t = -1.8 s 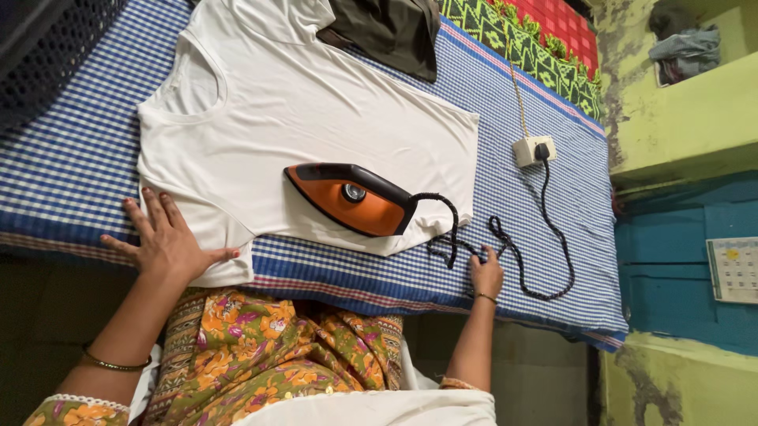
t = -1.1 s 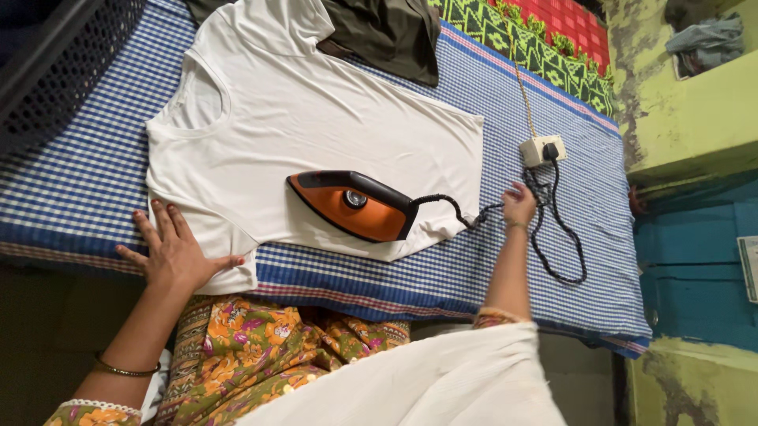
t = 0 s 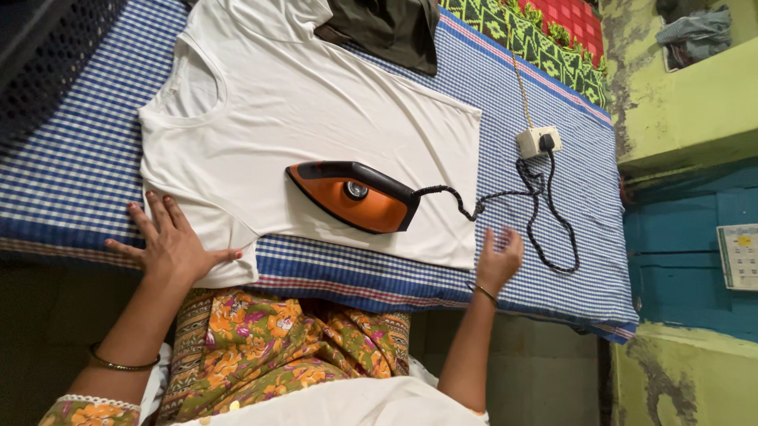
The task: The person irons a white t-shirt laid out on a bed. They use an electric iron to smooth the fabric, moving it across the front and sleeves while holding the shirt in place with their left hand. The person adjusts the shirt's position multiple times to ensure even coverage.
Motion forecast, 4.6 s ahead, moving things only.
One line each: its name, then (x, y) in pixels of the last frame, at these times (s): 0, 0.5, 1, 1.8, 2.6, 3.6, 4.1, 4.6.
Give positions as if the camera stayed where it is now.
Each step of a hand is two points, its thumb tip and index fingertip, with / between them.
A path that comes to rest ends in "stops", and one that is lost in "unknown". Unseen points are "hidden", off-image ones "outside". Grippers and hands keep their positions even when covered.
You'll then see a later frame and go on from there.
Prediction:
orange and black electric iron: (355, 196) (350, 198) (429, 225) (490, 237) (334, 179) (334, 143) (385, 150) (372, 130)
right hand: (487, 228)/(501, 229) (354, 190)/(367, 166) (435, 218)/(451, 198) (500, 226)/(519, 213) (338, 168)/(356, 148) (341, 127)/(358, 115) (393, 134)/(414, 126) (381, 114)/(401, 106)

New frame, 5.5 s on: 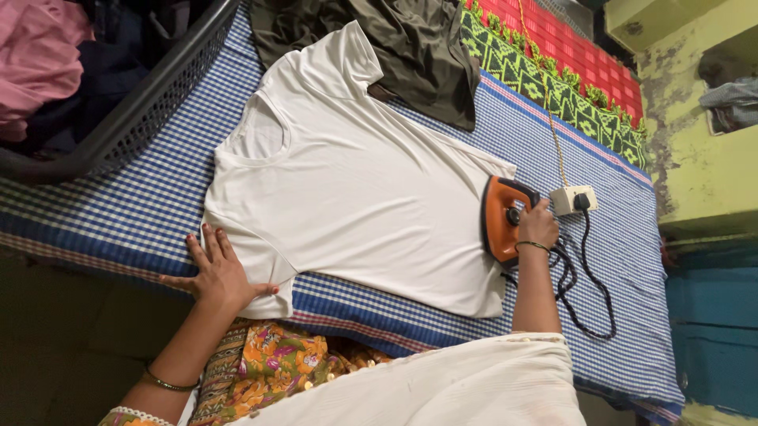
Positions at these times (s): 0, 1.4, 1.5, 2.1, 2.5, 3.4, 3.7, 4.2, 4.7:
orange and black electric iron: (509, 218) (623, 243) (621, 242) (604, 239) (609, 241) (619, 217) (606, 206) (594, 211) (594, 205)
left hand: (280, 291)/(215, 228) (273, 285)/(214, 223) (274, 284)/(215, 223) (272, 286)/(213, 223) (270, 288)/(210, 225) (270, 286)/(208, 222) (269, 288)/(206, 223) (269, 285)/(205, 223) (275, 265)/(210, 217)
right hand: (523, 205)/(544, 207) (606, 247)/(638, 263) (602, 246)/(634, 262) (583, 245)/(609, 256) (594, 247)/(615, 262) (605, 224)/(619, 236) (601, 210)/(613, 223) (587, 214)/(611, 222) (593, 198)/(629, 195)

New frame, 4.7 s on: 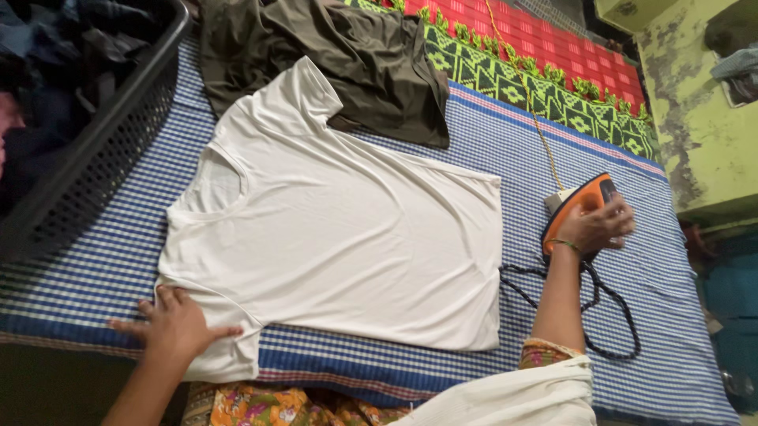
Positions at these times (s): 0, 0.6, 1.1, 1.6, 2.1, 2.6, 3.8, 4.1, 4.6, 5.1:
white t-shirt: (332, 234) (337, 226) (344, 235) (359, 241) (380, 79) (353, 188) (344, 221) (345, 223) (344, 223) (340, 229)
left hand: (239, 327)/(171, 287) (270, 124)/(244, 86) (249, 123)/(252, 125) (140, 81)/(165, 98) outside (147, 209)/(159, 203) (204, 308)/(218, 293) (178, 358)/(193, 341) (185, 369)/(185, 352) (162, 364)/(157, 345)
right hand: (579, 206)/(615, 200) (455, 189)/(501, 176) (479, 195)/(481, 200) (657, 270)/(647, 255) (722, 166)/(735, 166) (508, 302)/(512, 293) (475, 357)/(477, 349) (478, 363)/(477, 352) (541, 299)/(544, 294) (572, 228)/(622, 230)

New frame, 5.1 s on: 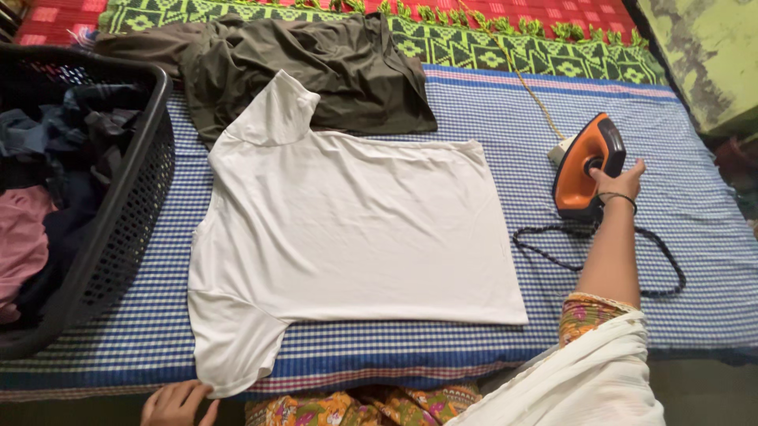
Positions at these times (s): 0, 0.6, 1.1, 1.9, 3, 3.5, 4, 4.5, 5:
orange and black electric iron: (589, 167) (582, 165) (431, 246) (395, 270) (398, 268) (397, 266) (365, 263) (323, 258) (378, 252)
left hand: (217, 398)/(207, 382) (221, 380)/(217, 360) (248, 335)/(235, 308) (271, 351)/(230, 299) (272, 350)/(232, 298) (272, 353)/(230, 300) (270, 358)/(224, 306) (270, 360)/(220, 310) (275, 354)/(226, 303)
right hand: (588, 167)/(643, 154) (593, 177)/(612, 164) (457, 244)/(452, 218) (399, 259)/(408, 248) (397, 256)/(409, 245) (397, 258)/(406, 245) (360, 256)/(370, 241) (317, 254)/(324, 238) (371, 247)/(377, 221)

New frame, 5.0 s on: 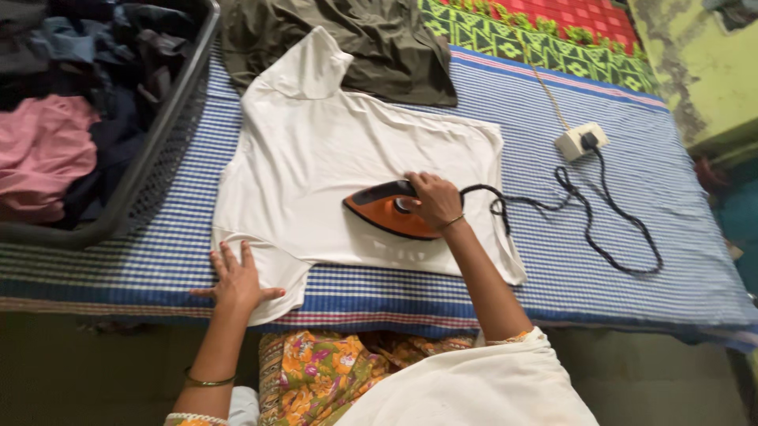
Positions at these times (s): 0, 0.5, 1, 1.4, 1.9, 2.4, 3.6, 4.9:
orange and black electric iron: (397, 209) (404, 206) (404, 206) (404, 206) (404, 206) (398, 212) (366, 219) (350, 194)
right hand: (397, 199)/(406, 175) (467, 237)/(469, 224) (501, 218)/(520, 209) (511, 242)/(533, 226) (512, 216)/(525, 203) (389, 203)/(401, 187) (359, 209)/(372, 191) (342, 180)/(362, 170)

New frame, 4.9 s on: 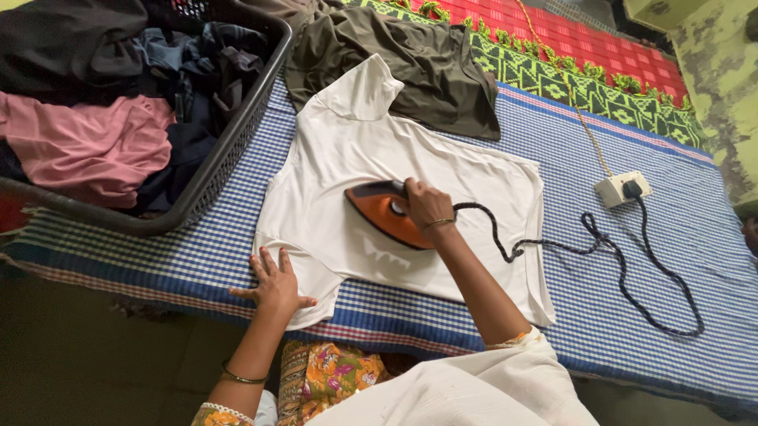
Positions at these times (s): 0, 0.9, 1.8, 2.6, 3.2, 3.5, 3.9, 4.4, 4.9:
orange and black electric iron: (393, 213) (424, 194) (376, 191) (487, 205) (514, 237) (521, 248) (556, 259) (573, 284) (557, 261)
left hand: (319, 304)/(281, 248) (319, 303)/(281, 246) (314, 307)/(274, 250) (315, 310)/(275, 251) (313, 310)/(274, 252) (313, 308)/(273, 252) (314, 309)/(275, 253) (315, 310)/(275, 253) (447, 338)/(460, 302)
right hand: (392, 199)/(413, 192) (430, 176)/(448, 169) (378, 172)/(397, 167) (498, 186)/(519, 188) (529, 223)/(554, 223) (540, 233)/(563, 234) (570, 243)/(598, 246) (587, 267)/(615, 274) (575, 244)/(602, 250)

